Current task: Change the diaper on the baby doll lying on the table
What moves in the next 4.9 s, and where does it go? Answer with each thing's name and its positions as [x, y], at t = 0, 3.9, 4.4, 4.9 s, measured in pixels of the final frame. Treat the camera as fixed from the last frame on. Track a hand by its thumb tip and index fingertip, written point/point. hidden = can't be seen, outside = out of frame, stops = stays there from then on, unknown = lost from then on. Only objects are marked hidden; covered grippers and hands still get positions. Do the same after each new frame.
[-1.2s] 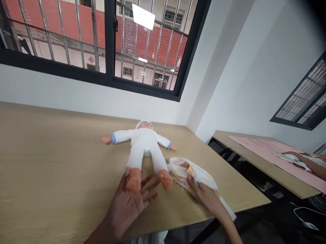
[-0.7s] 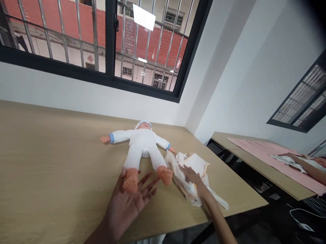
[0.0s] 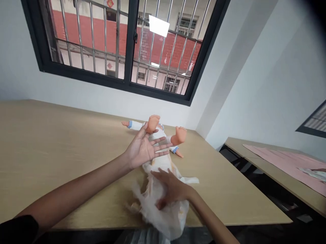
baby doll in white outfit: [157, 138] [154, 143] stops
white diaper with colored print: [164, 193] [153, 163] stops
left hand: [151, 124]/[160, 130] [152, 161]/[154, 162] [150, 156]/[152, 151] [142, 163]/[150, 152]
right hand: [159, 210]/[152, 172] [170, 146]/[167, 147] [160, 154]/[164, 144] [163, 157]/[164, 144]

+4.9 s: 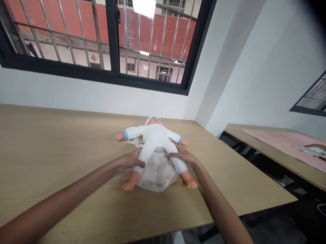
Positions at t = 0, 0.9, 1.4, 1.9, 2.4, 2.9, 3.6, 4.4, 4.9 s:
white diaper with colored print: [156, 168] [157, 169] [161, 153] [164, 138] [157, 138] [159, 140] [158, 139] [164, 139] [154, 141]
right hand: [168, 156]/[166, 141] [173, 171]/[162, 163] unknown

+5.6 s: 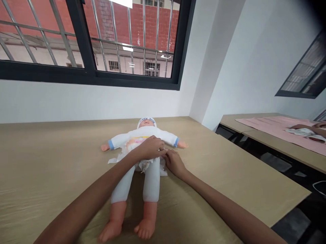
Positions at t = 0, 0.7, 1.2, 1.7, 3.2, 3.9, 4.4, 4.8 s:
left hand: [166, 150]/[158, 155] [167, 149]/[158, 155] [169, 164]/[160, 162] [164, 154]/[156, 158] [161, 154]/[156, 156] [158, 155]/[157, 155] [159, 155]/[158, 155] [158, 152]/[160, 154]
right hand: [165, 154]/[164, 158] [165, 158]/[165, 150] [168, 151]/[171, 146] [167, 154]/[167, 148] [164, 159]/[166, 151] [169, 159]/[168, 152] [171, 157]/[170, 150] [172, 154]/[173, 148]

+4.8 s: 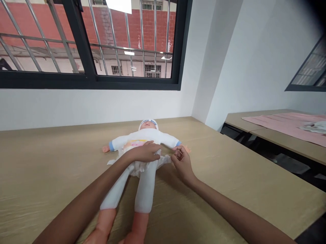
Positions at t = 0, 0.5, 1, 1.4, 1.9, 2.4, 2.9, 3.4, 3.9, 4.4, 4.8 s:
white diaper with colored print: [140, 157] [140, 156] [141, 155] [141, 155] [140, 156] [141, 156] [140, 155] [140, 156] [141, 155] [141, 156] [147, 158]
left hand: [158, 156]/[160, 158] [161, 152]/[161, 156] [167, 148]/[167, 152] [173, 155]/[169, 156] [170, 150]/[168, 153] [171, 152]/[170, 152] [170, 151]/[169, 151] [168, 150]/[169, 148] [168, 150]/[169, 148] [170, 150]/[169, 148] [161, 155]/[161, 149]
right hand: [173, 157]/[174, 150] [176, 151]/[177, 148] [177, 148]/[177, 149] [175, 151]/[176, 150] [173, 151]/[177, 147] [174, 152]/[176, 148] [172, 152]/[172, 150] [170, 153]/[170, 150] [169, 153]/[168, 152] [167, 155]/[169, 152] [177, 148]/[182, 145]

